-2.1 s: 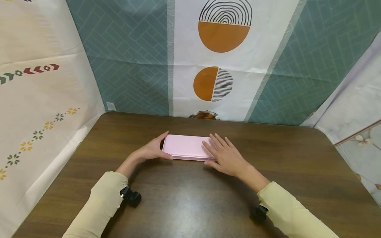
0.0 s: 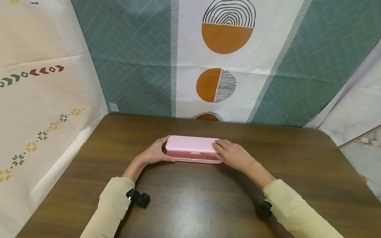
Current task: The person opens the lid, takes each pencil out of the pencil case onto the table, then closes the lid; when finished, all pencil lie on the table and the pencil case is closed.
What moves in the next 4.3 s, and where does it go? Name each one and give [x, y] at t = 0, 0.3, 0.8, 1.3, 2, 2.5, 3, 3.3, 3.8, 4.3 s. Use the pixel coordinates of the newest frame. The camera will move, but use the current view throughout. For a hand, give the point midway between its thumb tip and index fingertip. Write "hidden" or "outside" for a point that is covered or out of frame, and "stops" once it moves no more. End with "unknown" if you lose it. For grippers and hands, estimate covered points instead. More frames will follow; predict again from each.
pink pencil case lid: [193, 143] [194, 138] [197, 130] [196, 127] stops
right hand: [212, 150] [218, 142] [221, 125] [220, 120] [218, 122] [224, 125] [206, 140] [199, 145] stops

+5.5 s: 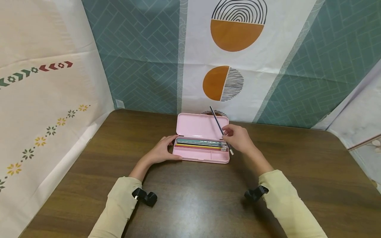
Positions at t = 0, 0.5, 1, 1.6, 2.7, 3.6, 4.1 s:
dark pencil with eraser: [221, 130] [237, 133] [239, 141] [238, 141] [241, 139] stops
right hand: [221, 134] [235, 135] [238, 143] [238, 143] [210, 142] [202, 146] [200, 141]

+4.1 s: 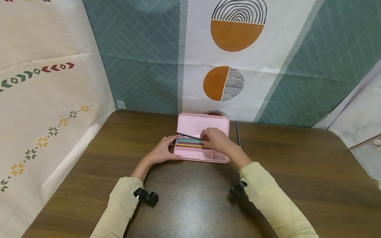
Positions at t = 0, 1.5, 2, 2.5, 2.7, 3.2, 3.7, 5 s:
dark pencil with eraser: [201, 139] [248, 137] [248, 140] [246, 137] stops
yellow pencil: hidden hidden hidden hidden hidden hidden [201, 146] [208, 136]
right hand: [201, 141] [243, 136] [243, 140] [244, 135] [239, 133] [216, 138] [205, 147] [208, 140]

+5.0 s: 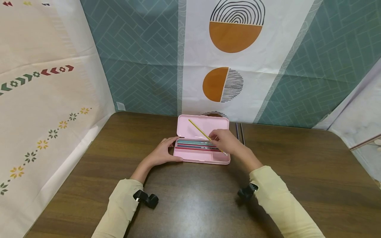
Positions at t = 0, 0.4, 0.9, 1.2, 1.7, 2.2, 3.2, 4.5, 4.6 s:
yellow pencil: [208, 137] [218, 132] [237, 131] [245, 135] [251, 143] [250, 144] stops
right hand: [208, 141] [219, 135] [236, 132] [245, 136] [249, 144] [248, 144] [231, 136] [202, 150] [202, 150]

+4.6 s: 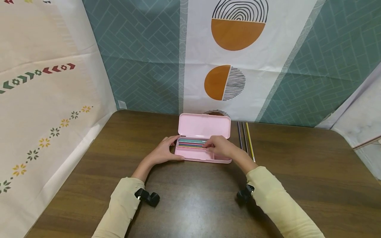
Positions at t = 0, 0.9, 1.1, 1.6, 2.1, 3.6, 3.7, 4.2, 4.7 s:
red pencil: [202, 147] [208, 137] [214, 135] [230, 130] [249, 133] [260, 142] [260, 142] [258, 147] [258, 147]
right hand: [204, 149] [210, 140] [216, 138] [227, 132] [244, 133] [255, 142] [255, 142] [255, 137] [236, 133]

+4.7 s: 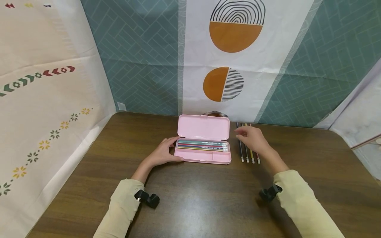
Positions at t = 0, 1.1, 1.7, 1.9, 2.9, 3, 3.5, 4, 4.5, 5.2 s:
teal pencil: [202, 141] [202, 143] [203, 140] [207, 136] [239, 129] [242, 129] [258, 137] [262, 143] [261, 143] [264, 155]
right hand: [235, 134] [208, 145] [208, 143] [210, 139] [239, 132] [243, 132] [257, 140] [261, 147] [260, 147] [252, 137]

